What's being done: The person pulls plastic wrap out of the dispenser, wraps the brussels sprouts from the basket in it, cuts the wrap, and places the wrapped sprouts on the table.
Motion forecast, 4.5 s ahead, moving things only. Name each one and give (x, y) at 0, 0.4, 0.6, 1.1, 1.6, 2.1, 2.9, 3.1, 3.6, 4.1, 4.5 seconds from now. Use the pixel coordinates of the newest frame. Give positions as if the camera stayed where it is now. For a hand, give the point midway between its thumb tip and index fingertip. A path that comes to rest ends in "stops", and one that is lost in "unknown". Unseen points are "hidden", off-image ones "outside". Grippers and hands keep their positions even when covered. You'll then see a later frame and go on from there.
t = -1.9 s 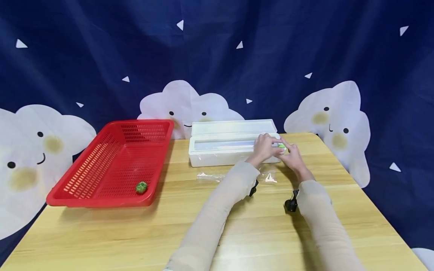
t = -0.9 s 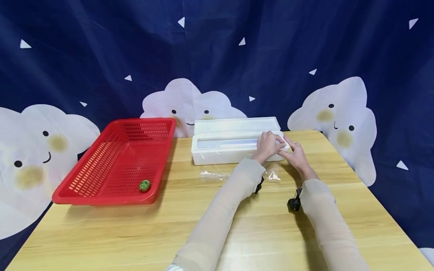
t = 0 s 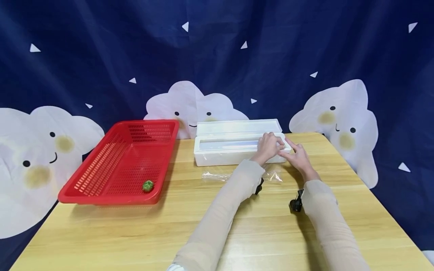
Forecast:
clear plastic wrap sheet: (229, 175) (229, 175) (229, 175) (229, 175) (229, 175) (229, 175) (229, 175) (229, 175) (229, 175) (229, 175) (246, 171)
left hand: (284, 146) (282, 146) (274, 146) (232, 148) (204, 149) (206, 148) (200, 147) (201, 146) (198, 145) (209, 150) (234, 172)
right hand: (283, 145) (282, 145) (283, 145) (283, 144) (283, 144) (283, 144) (283, 144) (283, 143) (284, 145) (291, 138) (261, 157)

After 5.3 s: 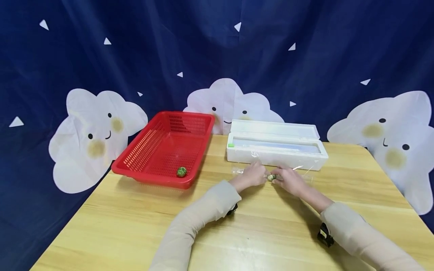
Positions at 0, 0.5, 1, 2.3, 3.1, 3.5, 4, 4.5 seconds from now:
brussels sprout: (271, 178) (270, 174) (271, 175) (271, 184) (269, 191) (271, 188) (270, 187) (270, 191)
clear plastic wrap sheet: (273, 172) (271, 172) (272, 173) (273, 180) (270, 184) (271, 184) (270, 184) (269, 190)
left hand: (268, 179) (269, 176) (268, 174) (269, 182) (259, 183) (269, 188) (267, 188) (266, 194)
right hand: (271, 179) (272, 176) (272, 175) (273, 184) (270, 188) (272, 185) (271, 191) (271, 194)

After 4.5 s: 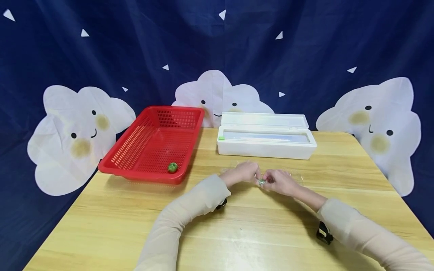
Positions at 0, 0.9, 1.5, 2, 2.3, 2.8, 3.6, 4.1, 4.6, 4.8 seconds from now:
clear plastic wrap sheet: (261, 181) (262, 180) (261, 177) (261, 176) (266, 186) (264, 187) (264, 191) (264, 179) (262, 174) (262, 175)
right hand: (262, 185) (265, 186) (264, 182) (267, 186) (269, 186) (265, 186) (264, 196) (267, 184) (268, 178) (267, 179)

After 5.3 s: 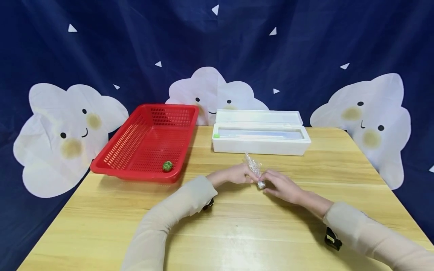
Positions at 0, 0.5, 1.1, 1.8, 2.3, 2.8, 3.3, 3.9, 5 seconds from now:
clear plastic wrap sheet: (256, 172) (258, 173) (259, 183) (258, 180) (258, 181) (258, 179) (258, 189) (259, 186) (257, 184)

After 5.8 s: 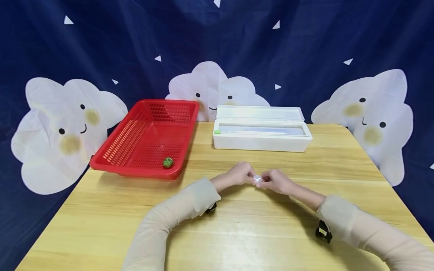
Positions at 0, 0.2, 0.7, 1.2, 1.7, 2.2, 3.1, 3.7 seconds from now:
brussels sprout: (257, 179) (257, 178) (257, 179) (256, 180) (257, 180) (257, 175) (259, 172) (293, 162)
clear plastic wrap sheet: (257, 179) (257, 178) (257, 179) (256, 180) (257, 180) (257, 175) (259, 172) (293, 162)
left hand: (255, 183) (254, 182) (255, 184) (254, 186) (254, 183) (255, 177) (247, 171) (232, 166)
right hand: (257, 186) (255, 182) (256, 184) (257, 186) (256, 183) (258, 177) (258, 176) (294, 166)

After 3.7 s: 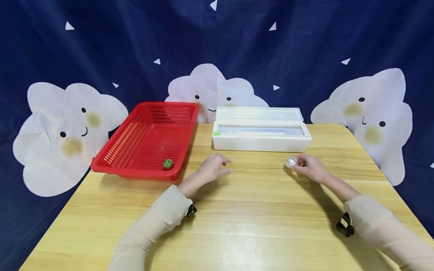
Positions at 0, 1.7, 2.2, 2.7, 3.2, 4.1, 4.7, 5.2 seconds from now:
brussels sprout: (292, 163) (339, 165) (339, 165) hidden hidden hidden hidden hidden
clear plastic wrap sheet: (292, 163) (339, 165) (339, 165) hidden hidden hidden hidden hidden
left hand: (231, 167) (226, 130) (223, 126) (226, 127) (227, 128) (226, 125) (226, 126) (224, 121)
right hand: (293, 166) (341, 142) (317, 125) (306, 129) (301, 130) (301, 127) (301, 123) (302, 121)

